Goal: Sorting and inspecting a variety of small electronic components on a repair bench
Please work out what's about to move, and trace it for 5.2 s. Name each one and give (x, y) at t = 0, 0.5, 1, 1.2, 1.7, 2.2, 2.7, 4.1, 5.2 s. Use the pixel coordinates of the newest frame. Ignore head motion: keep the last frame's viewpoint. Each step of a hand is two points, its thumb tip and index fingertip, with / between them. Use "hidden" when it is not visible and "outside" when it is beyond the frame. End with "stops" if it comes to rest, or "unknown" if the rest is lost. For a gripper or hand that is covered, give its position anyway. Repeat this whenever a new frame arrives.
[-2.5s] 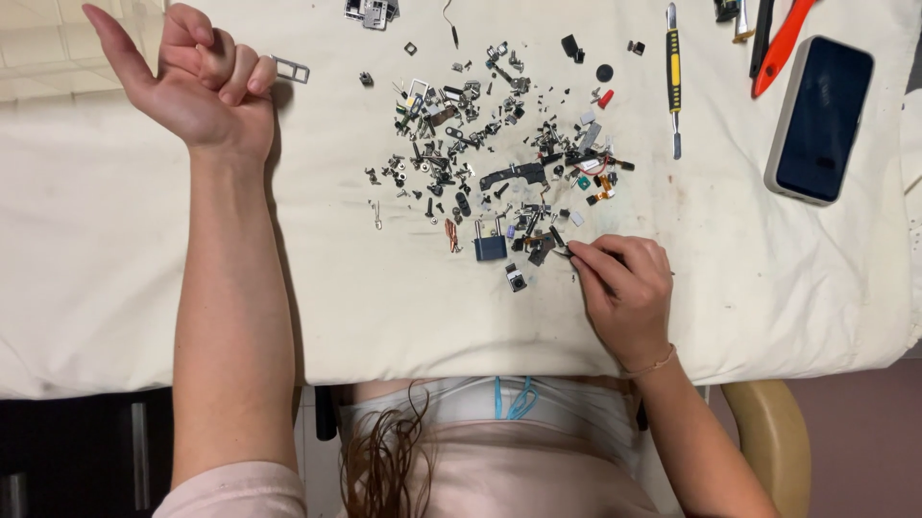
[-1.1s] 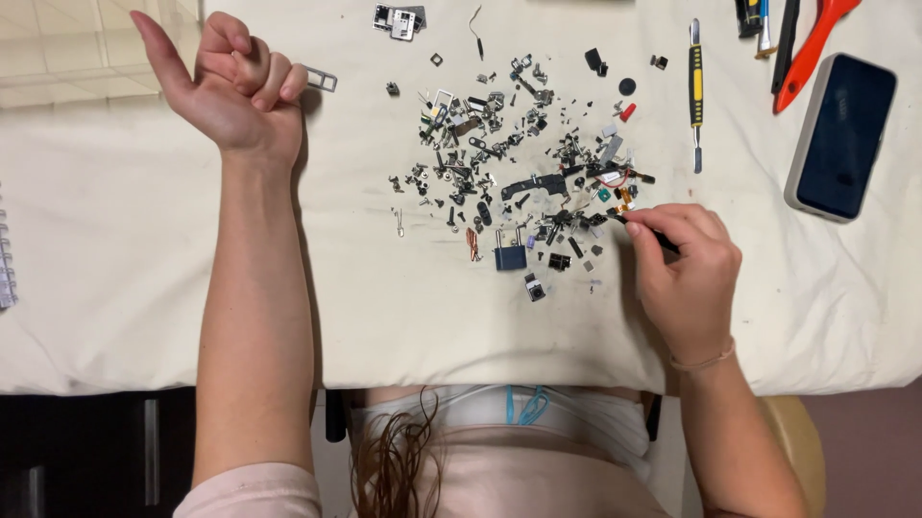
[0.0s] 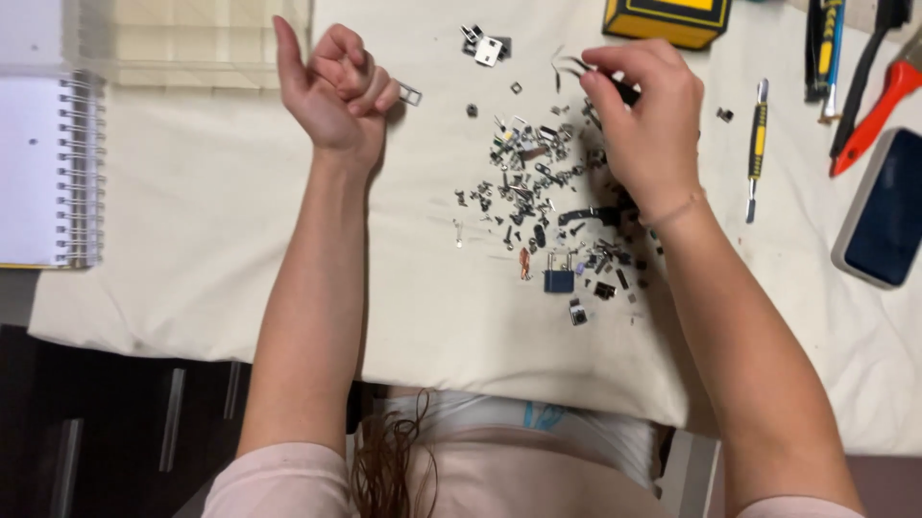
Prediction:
black curved tweezers: (612, 85) (641, 307) (628, 301) (642, 297) (600, 132) (652, 122) (675, 334) (680, 338) (484, 119)
dark square metal shield: (605, 291) (605, 291) (613, 288) (622, 291) (545, 118) (484, 50) hidden hidden hidden
tiny square chip: hidden (644, 291) (644, 291) (644, 291) (644, 291) (644, 291) (644, 291) (644, 291) (437, 112)
left hand: (279, 23)/(352, 67) (293, 35)/(358, 67) (292, 37)/(360, 66) (292, 37)/(361, 64) (278, 21)/(351, 66) (273, 23)/(345, 63) (295, 49)/(347, 80) (294, 45)/(358, 80) (348, 31)/(375, 80)
right hand: (591, 73)/(582, 57) (642, 309)/(643, 296) (633, 301)/(632, 295) (651, 297)/(644, 291) (572, 116)/(563, 111) (629, 102)/(623, 83) (664, 325)/(664, 312) (669, 324)/(664, 318) (466, 109)/(463, 115)

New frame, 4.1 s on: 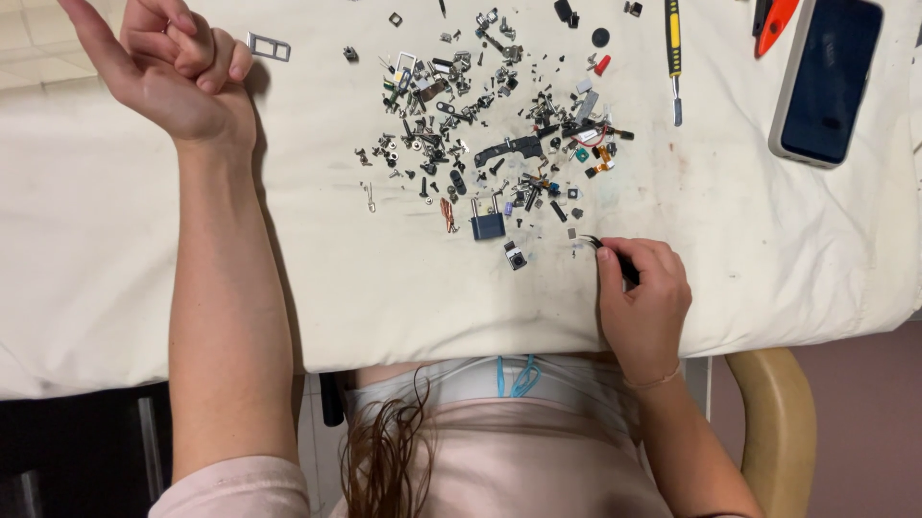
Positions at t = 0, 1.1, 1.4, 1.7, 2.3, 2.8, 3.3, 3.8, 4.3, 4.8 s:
black curved tweezers: (622, 263) (360, 64) (318, 37) (579, 73) (606, 126) (592, 130) (491, 87) (467, 60) (465, 60) (458, 60)
small blue padlock: (487, 223) (487, 223) (487, 223) (448, 170) (337, 19) (71, 11) (107, 43) stops
tiny square chip: (572, 233) (309, 67) (270, 53) stops
left hand: (67, 4)/(187, 41) outside/(216, 39) outside/(169, 48) (515, 214)/(462, 203) (320, 28)/(342, 21) (72, 5)/outside (234, 22)/(213, 65) (182, 14)/(164, 57) stops
right hand: (609, 251)/(604, 245) (336, 56)/(336, 64) (302, 37)/(299, 31) (559, 41)/(547, 36) (597, 105)/(599, 96) (580, 111)/(578, 100) (465, 83)/(461, 71) (439, 56)/(434, 54) stops

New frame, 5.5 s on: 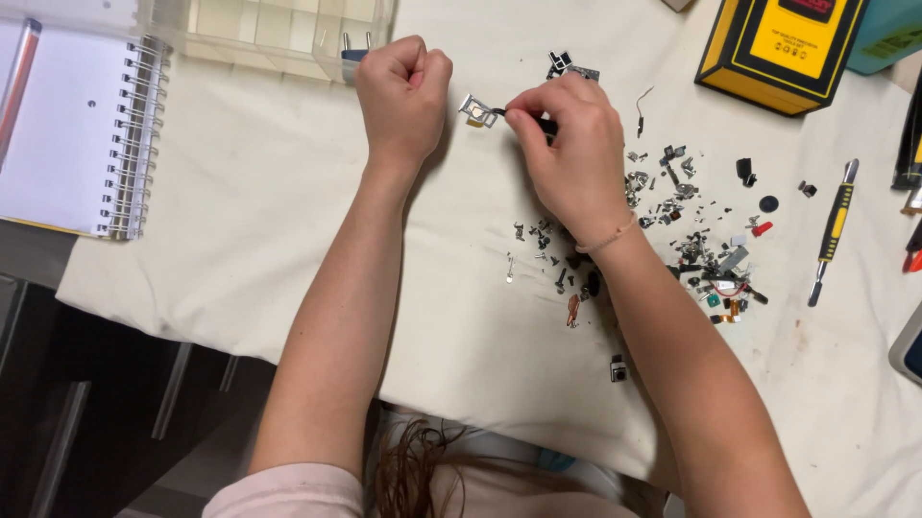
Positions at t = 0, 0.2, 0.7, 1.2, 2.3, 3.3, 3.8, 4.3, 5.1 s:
black curved tweezers: (536, 124) (584, 114) (681, 188) (666, 192) (659, 175) (659, 162) (648, 184) (640, 168) (722, 290)
flat brown rectangular plate: (602, 197) (602, 197) (602, 197) (607, 192) (597, 154) (590, 69) hidden hidden hidden
small gray square plate: hidden hidden hidden hidden (602, 183) (602, 183) (602, 183) (586, 154) (472, 112)
left hand: (431, 60)/(404, 93) (434, 60)/(404, 92) (430, 59)/(403, 91) (426, 63)/(400, 92) (593, 169)/(596, 161) (435, 28)/(402, 95) (427, 25)/(394, 91) (420, 21)/(391, 87) (411, 15)/(379, 81)
right hand: (516, 111)/(512, 116) (562, 105)/(554, 98) (644, 187)/(640, 182) (639, 190)/(635, 195) (626, 165)/(625, 161) (642, 160)/(634, 162) (635, 188)/(627, 195) (620, 160)/(615, 164) (697, 285)/(697, 270)

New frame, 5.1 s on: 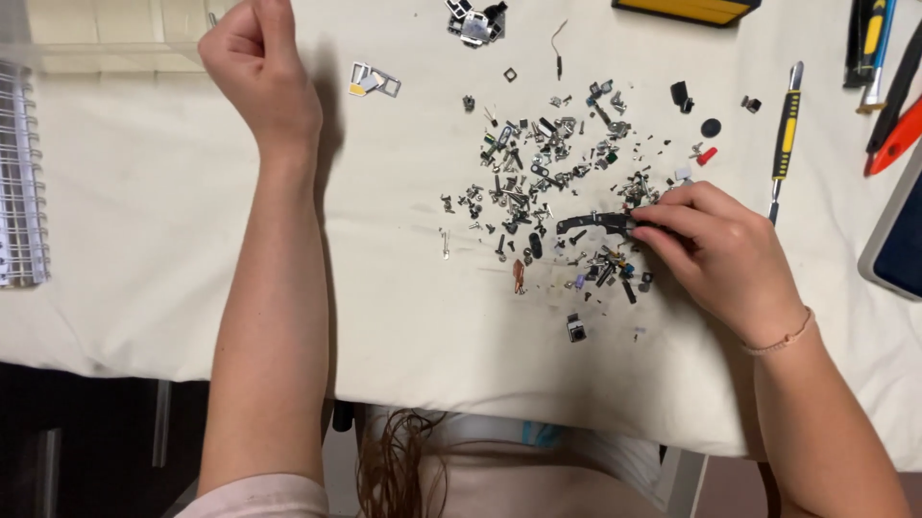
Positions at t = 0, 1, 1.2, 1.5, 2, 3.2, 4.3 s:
black curved tweezers: (666, 233) (656, 245) (652, 243) (652, 244) (642, 243) (645, 234) (519, 30)
long curved black plastic bracket: (594, 222) (594, 222) (594, 222) (594, 222) (589, 228) (594, 224) (462, 22)
right hand: (640, 231)/(638, 216) (629, 235)/(632, 222) (628, 233)/(630, 218) (625, 235)/(628, 223) (622, 234)/(624, 226) (630, 229)/(629, 238) (485, 30)/(488, 39)

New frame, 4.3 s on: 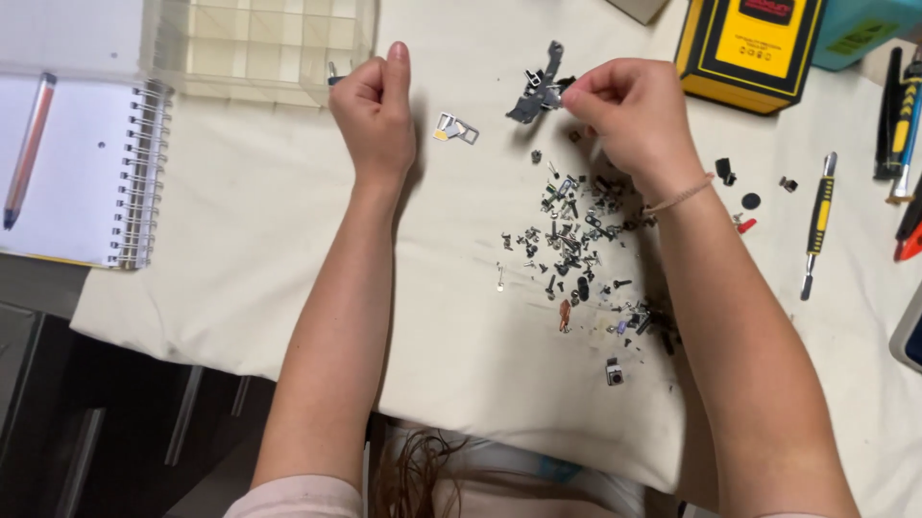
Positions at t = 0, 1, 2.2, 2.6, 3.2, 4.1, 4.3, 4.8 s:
black curved tweezers: (594, 98) (662, 301) (766, 338) (771, 287) (736, 258) (773, 275) (771, 278) (504, 147)
long curved black plastic bracket: (542, 86) (468, 124) stops
gray metal strip: hidden hidden (730, 259) (730, 259) (717, 254) (736, 251) (734, 227) (478, 154)
left hand: (396, 47)/(379, 113) (396, 48)/(363, 107) (378, 49)/(346, 103) (378, 42)/(347, 105) (379, 47)/(349, 103) (391, 47)/(363, 105) (388, 43)/(363, 106) (394, 49)/(371, 110)
right hand: (563, 95)/(565, 102) (633, 297)/(631, 278) (739, 323)/(747, 314) (753, 277)/(748, 274) (748, 264)/(737, 289) (764, 262)/(775, 250) (755, 241)/(762, 229) (500, 149)/(501, 144)

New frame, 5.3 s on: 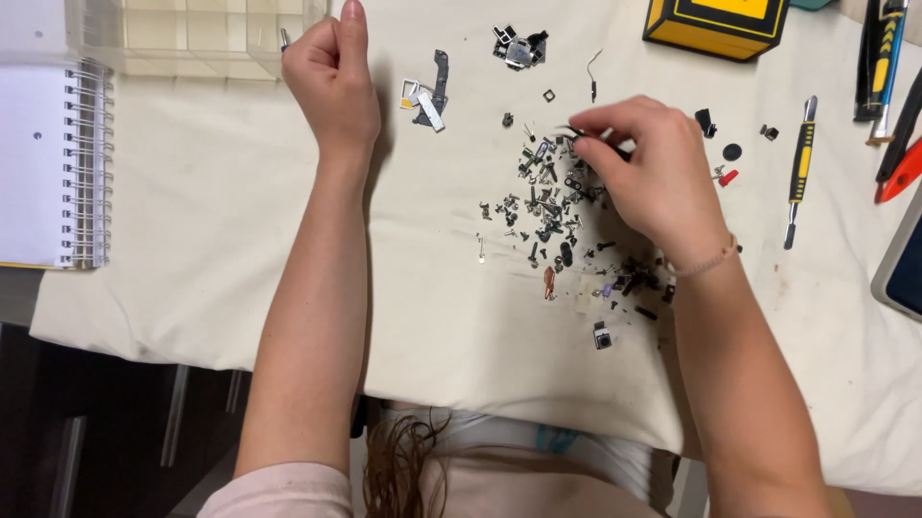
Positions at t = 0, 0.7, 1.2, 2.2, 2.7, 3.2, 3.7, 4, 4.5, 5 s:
black curved tweezers: (608, 147) (699, 215) (786, 190) (751, 127) (614, 62) (790, 118) (767, 141) (758, 142) (767, 140) (752, 147)
gray metal strip: (429, 111) (416, 79) (398, 62) stops
black rectangular pad: (703, 118) (703, 118) (703, 118) (710, 107) (562, 51) (532, 38) stops
left hand: (348, 5)/(331, 76) (403, 99)/(403, 122) (387, 54)/(373, 99) (351, 15)/(369, 84) (345, 11)/(366, 82) (347, 5)/(369, 78) (339, 8)/(347, 86) stops
right hand: (580, 143)/(570, 123) (681, 200)/(681, 186) (775, 177)/(778, 156) (742, 119)/(730, 112) (591, 56)/(579, 48) (769, 117)/(765, 101) (742, 140)/(737, 121) (735, 140)/(727, 129) (761, 139)/(744, 139) (735, 141)/(723, 142)

